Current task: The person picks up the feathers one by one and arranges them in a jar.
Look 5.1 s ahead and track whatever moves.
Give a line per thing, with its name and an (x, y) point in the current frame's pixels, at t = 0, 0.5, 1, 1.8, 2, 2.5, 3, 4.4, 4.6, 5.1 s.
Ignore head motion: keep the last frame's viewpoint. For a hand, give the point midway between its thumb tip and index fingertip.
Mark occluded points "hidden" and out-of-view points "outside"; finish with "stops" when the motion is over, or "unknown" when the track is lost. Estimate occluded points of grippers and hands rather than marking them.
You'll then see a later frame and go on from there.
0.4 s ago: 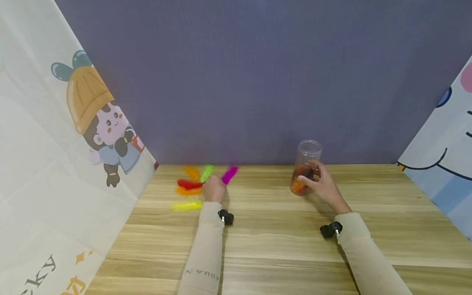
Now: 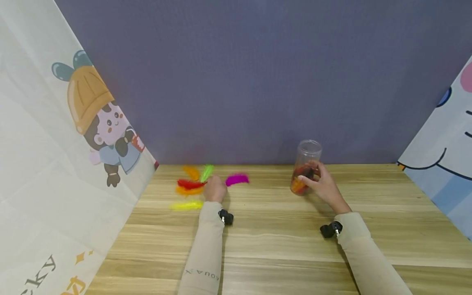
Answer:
magenta feather: (237, 179) (239, 175) (242, 171) (248, 169) (249, 167) (252, 157) (249, 154) (273, 160) (269, 158) (275, 159)
left hand: (222, 187) (228, 178) (232, 173) (236, 172) (238, 171) (241, 168) (244, 165) (258, 162) (259, 161) (264, 161)

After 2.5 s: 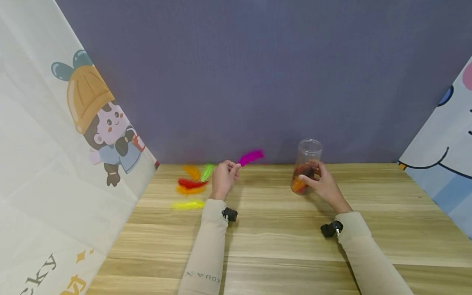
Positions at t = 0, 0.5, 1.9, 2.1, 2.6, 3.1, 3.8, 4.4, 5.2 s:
magenta feather: (251, 157) (249, 153) (272, 159) (269, 158) (274, 158) (281, 155) (294, 138) (303, 129) (309, 143)
left hand: (241, 167) (243, 164) (258, 161) (259, 161) (264, 161) (269, 156) (284, 138) (295, 126) (303, 137)
right hand: (308, 169) (308, 169) (308, 169) (308, 169) (308, 169) (308, 169) (309, 164) (310, 153) (311, 166)

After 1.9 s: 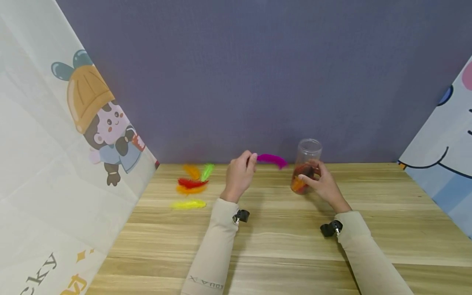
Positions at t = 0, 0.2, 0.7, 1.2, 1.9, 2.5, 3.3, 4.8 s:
magenta feather: (272, 159) (269, 157) (274, 158) (281, 154) (294, 138) (303, 129) (309, 142) (309, 165)
left hand: (257, 161) (259, 160) (263, 160) (268, 156) (284, 138) (295, 126) (302, 137) (299, 145)
right hand: (308, 169) (307, 169) (308, 169) (308, 169) (309, 163) (309, 153) (311, 165) (309, 164)

